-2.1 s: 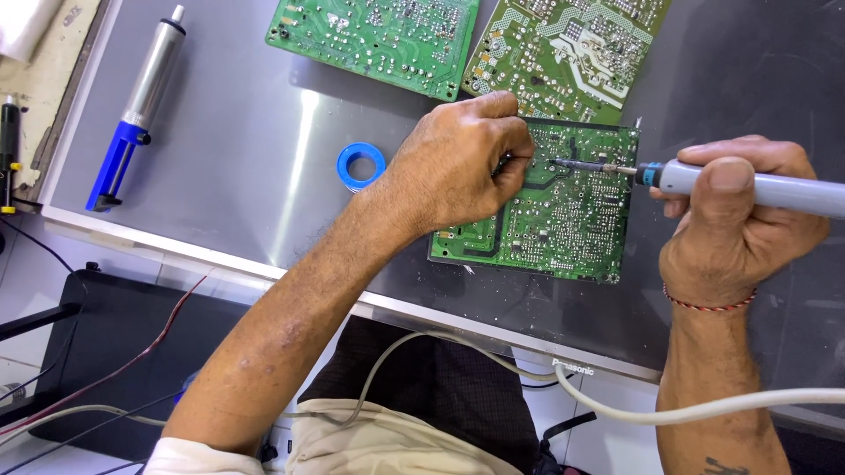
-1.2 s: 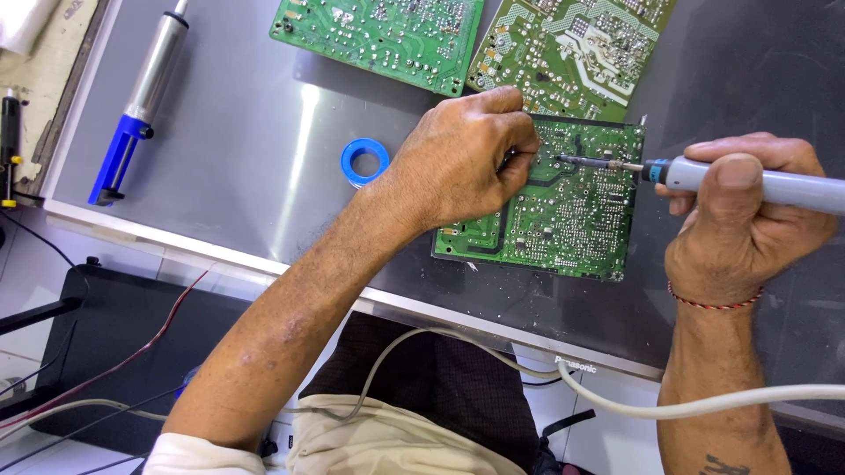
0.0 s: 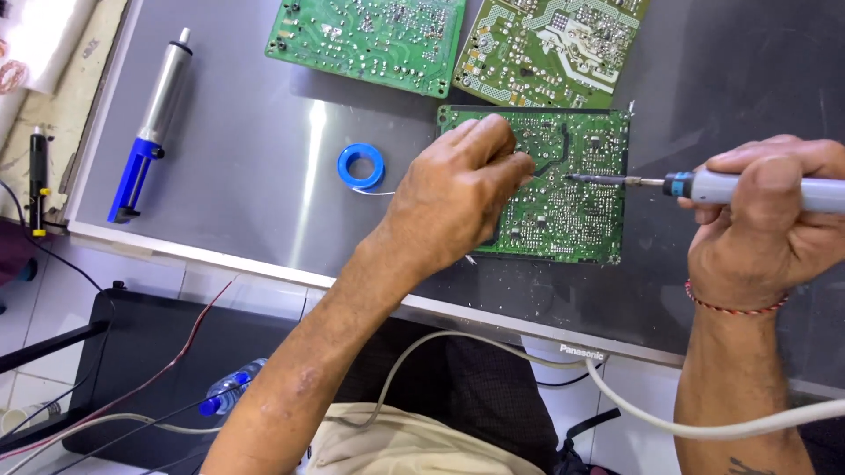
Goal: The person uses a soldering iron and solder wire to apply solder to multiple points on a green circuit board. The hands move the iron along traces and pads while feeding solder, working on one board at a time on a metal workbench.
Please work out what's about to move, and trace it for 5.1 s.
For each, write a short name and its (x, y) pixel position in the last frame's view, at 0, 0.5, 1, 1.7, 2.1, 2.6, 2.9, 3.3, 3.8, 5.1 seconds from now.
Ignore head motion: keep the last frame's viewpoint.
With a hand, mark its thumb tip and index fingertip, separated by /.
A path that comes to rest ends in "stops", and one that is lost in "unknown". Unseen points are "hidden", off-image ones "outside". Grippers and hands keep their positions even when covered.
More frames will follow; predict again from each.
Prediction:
grey soldering iron: (713, 187) (691, 189) (686, 188) (687, 189) (735, 179) (721, 181) (721, 184) (747, 186) (741, 186) (717, 182)
thin solder wire: (541, 175) (547, 174) (547, 174) (548, 174) (521, 141) (504, 167) (519, 156) (506, 146) (477, 127) (553, 161)
left hand: (530, 179)/(524, 166) (529, 173)/(528, 165) (531, 178)/(533, 162) (532, 175)/(536, 164) (501, 144)/(501, 147) (490, 167)/(495, 129) (510, 153)/(497, 152) (470, 148)/(497, 141) (466, 135)/(473, 101) (543, 156)/(533, 157)
right hand: (779, 160)/(732, 175) (742, 167)/(712, 179) (731, 166)/(707, 180) (734, 167)/(714, 179) (802, 150)/(749, 169) (788, 154)/(729, 168) (788, 162)/(732, 174) (811, 161)/(756, 176) (808, 163)/(751, 175) (773, 159)/(746, 171)

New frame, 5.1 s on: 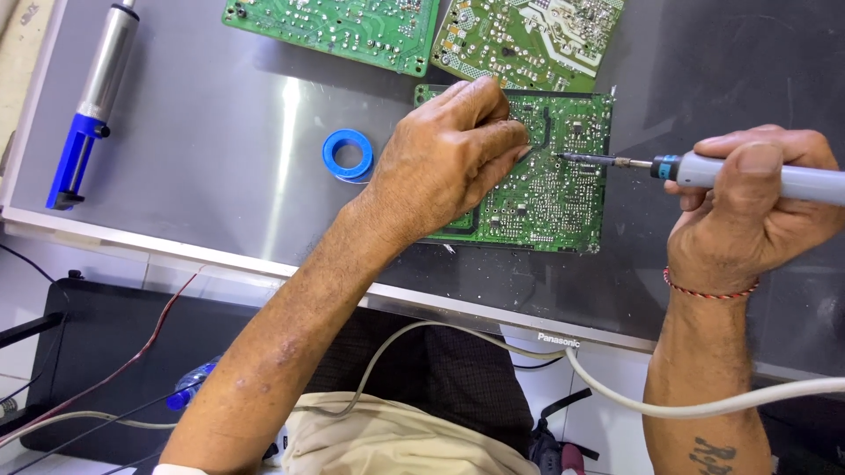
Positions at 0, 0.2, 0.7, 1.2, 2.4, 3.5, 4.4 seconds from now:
grey soldering iron: (700, 172) (700, 171) (698, 171) (700, 169) (700, 171) (725, 164) (709, 161)
thin solder wire: (536, 148) (537, 148) (537, 149) (538, 149) (539, 150) (330, 65) (537, 128)
left hand: (526, 143)/(516, 143) (526, 141)/(517, 141) (528, 142)/(517, 143) (528, 144)/(520, 143) (528, 146)/(522, 144) (311, 88)/(325, 88) (518, 127)/(522, 122)
right hand: (757, 149)/(727, 161) (756, 150)/(724, 159) (755, 148)/(729, 161) (756, 147)/(724, 156) (757, 148)/(731, 161) (798, 144)/(739, 155) (766, 139)/(729, 150)

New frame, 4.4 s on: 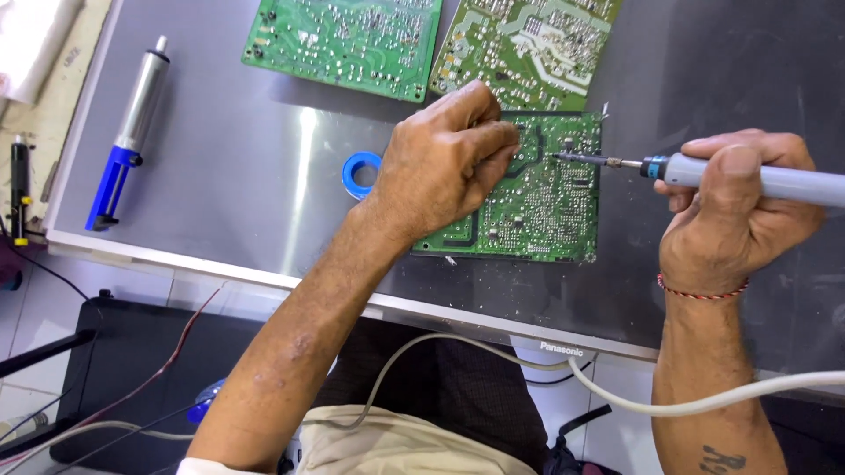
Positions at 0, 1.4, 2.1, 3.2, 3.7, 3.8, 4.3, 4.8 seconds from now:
grey soldering iron: (689, 172) (682, 170) (681, 170) (681, 173) (689, 170) (702, 168) (695, 177) (643, 189)
thin solder wire: (526, 145) (528, 154) (529, 154) (527, 152) (526, 146) (521, 138) (472, 176) (464, 186)
left hand: (508, 146)/(512, 141) (509, 151)/(511, 153) (511, 154)/(513, 153) (512, 149)/(511, 148) (503, 149)/(510, 148) (501, 146)/(506, 137) (454, 171)/(453, 167) (446, 191)/(451, 183)
right hand: (737, 150)/(710, 160) (728, 149)/(707, 160) (724, 151)/(703, 162) (726, 154)/(707, 163) (738, 151)/(715, 162) (756, 150)/(724, 164) (750, 142)/(701, 164) (680, 170)/(661, 181)

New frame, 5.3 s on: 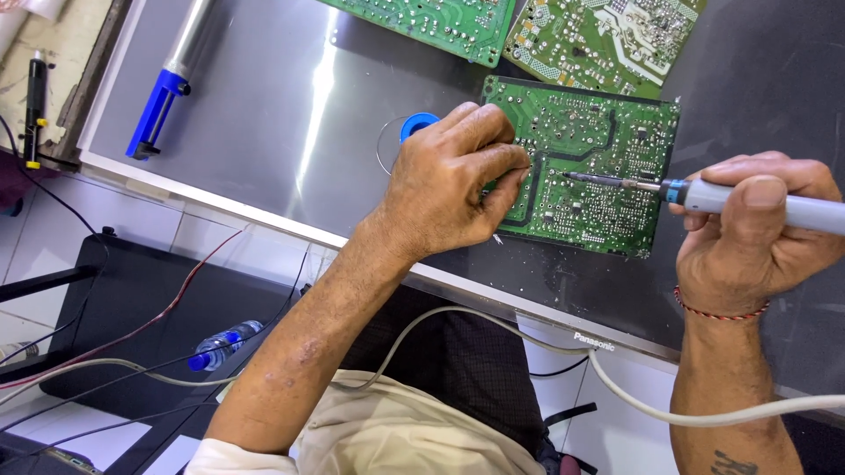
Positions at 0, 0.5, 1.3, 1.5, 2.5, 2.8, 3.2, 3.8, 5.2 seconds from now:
grey soldering iron: (708, 197) (696, 197) (695, 195) (695, 197) (691, 196) (692, 196) (694, 195) (691, 197) (735, 191)
left hand: (519, 167)/(523, 166) (521, 164)/(527, 168) (526, 164)/(531, 169) (526, 166)/(528, 172) (528, 167)/(527, 172) (527, 169)/(530, 172) (526, 166)/(528, 171) (525, 169)/(530, 170) (521, 149)/(523, 139)
right hand: (761, 181)/(726, 187) (741, 185)/(716, 186) (740, 184)/(719, 184) (742, 187)/(719, 186) (739, 185)/(715, 185) (737, 186)/(711, 186) (740, 185)/(720, 185) (738, 186)/(713, 184) (800, 164)/(740, 181)

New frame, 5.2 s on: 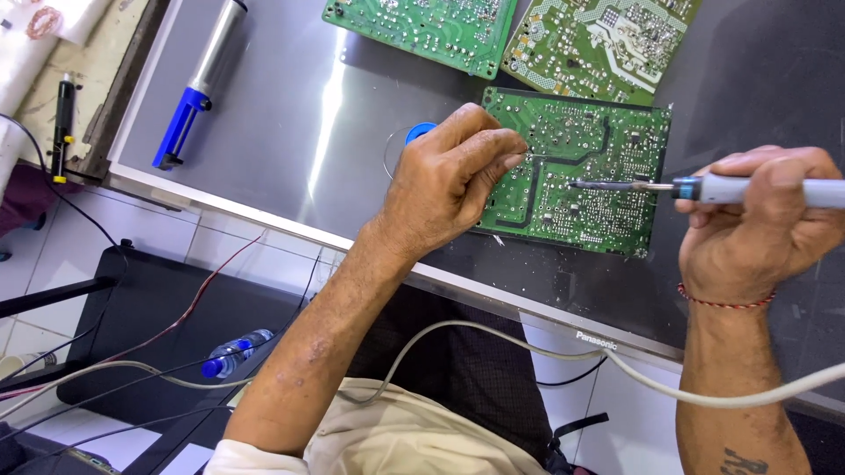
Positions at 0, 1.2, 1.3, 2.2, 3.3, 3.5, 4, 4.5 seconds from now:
grey soldering iron: (723, 189) (685, 171) (674, 172) (650, 174) stops
thin solder wire: (533, 156) (497, 164) stops
left hand: (517, 153)/(519, 144) (476, 165)/(481, 165) (474, 170)/(481, 167) (476, 172)/(485, 176) stops
right hand: (781, 162)/(729, 180) (735, 144)/(696, 155) (720, 146)/(696, 159) (684, 159)/(672, 165) (685, 157)/(674, 165) (683, 160)/(671, 165) (691, 158)/(675, 165) (691, 160)/(674, 165)

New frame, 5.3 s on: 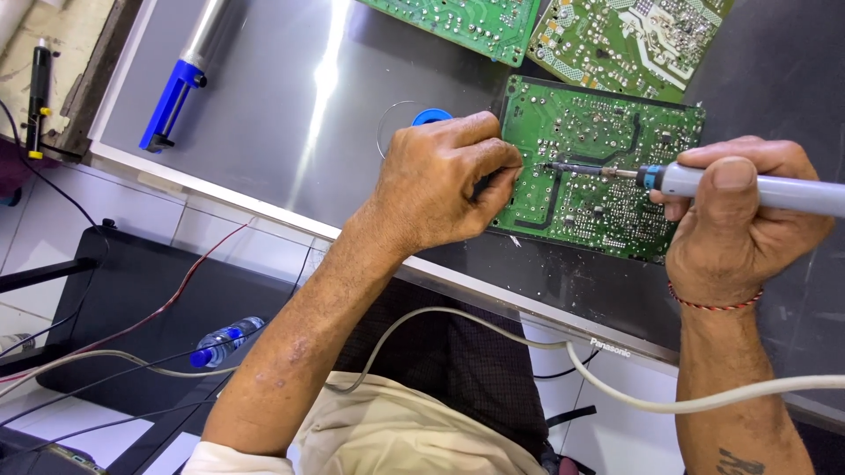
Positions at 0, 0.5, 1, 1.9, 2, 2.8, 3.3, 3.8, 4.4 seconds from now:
grey soldering iron: (685, 181) (684, 180) (691, 181) (710, 118) (706, 119) (689, 127) (690, 126) (724, 124) (697, 130)
thin solder wire: (529, 166) (529, 167) (528, 164) (530, 142) stops
left hand: (507, 166)/(512, 171) (505, 166)/(512, 172) (505, 166)/(511, 170) (516, 140)/(516, 139) (512, 143)/(515, 146) (510, 141)/(514, 150) (511, 141)/(514, 145) (520, 145)/(513, 141) (512, 149)/(515, 149)
right hand: (728, 166)/(702, 168) (727, 165)/(701, 167) (735, 167)/(713, 167) (766, 69)/(717, 97) (758, 71)/(712, 99) (738, 87)/(698, 108) (740, 88)/(700, 109) (792, 85)/(736, 109) (750, 89)/(708, 113)

